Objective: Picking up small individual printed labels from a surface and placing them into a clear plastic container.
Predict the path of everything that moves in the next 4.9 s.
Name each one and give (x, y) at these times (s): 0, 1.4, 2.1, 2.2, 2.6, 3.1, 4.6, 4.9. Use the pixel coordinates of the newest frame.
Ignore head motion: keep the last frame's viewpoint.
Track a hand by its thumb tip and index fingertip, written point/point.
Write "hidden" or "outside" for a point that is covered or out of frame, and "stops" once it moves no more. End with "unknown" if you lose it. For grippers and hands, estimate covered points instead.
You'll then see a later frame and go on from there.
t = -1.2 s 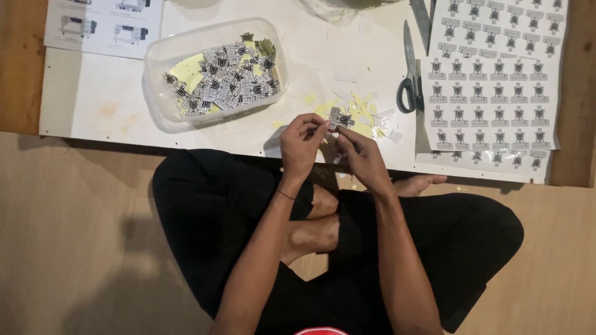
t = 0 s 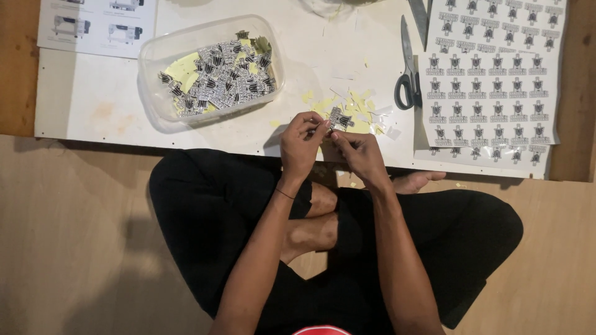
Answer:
small black-and-white printed label: (340, 119) (330, 117) (322, 110) (323, 110) (325, 113) stops
left hand: (326, 122)/(321, 121) (334, 124)/(322, 103) (318, 117)/(315, 108) (321, 117)/(316, 109) (321, 119)/(318, 111) (322, 119)/(320, 113) (326, 120)/(326, 119) (330, 121)/(326, 119)

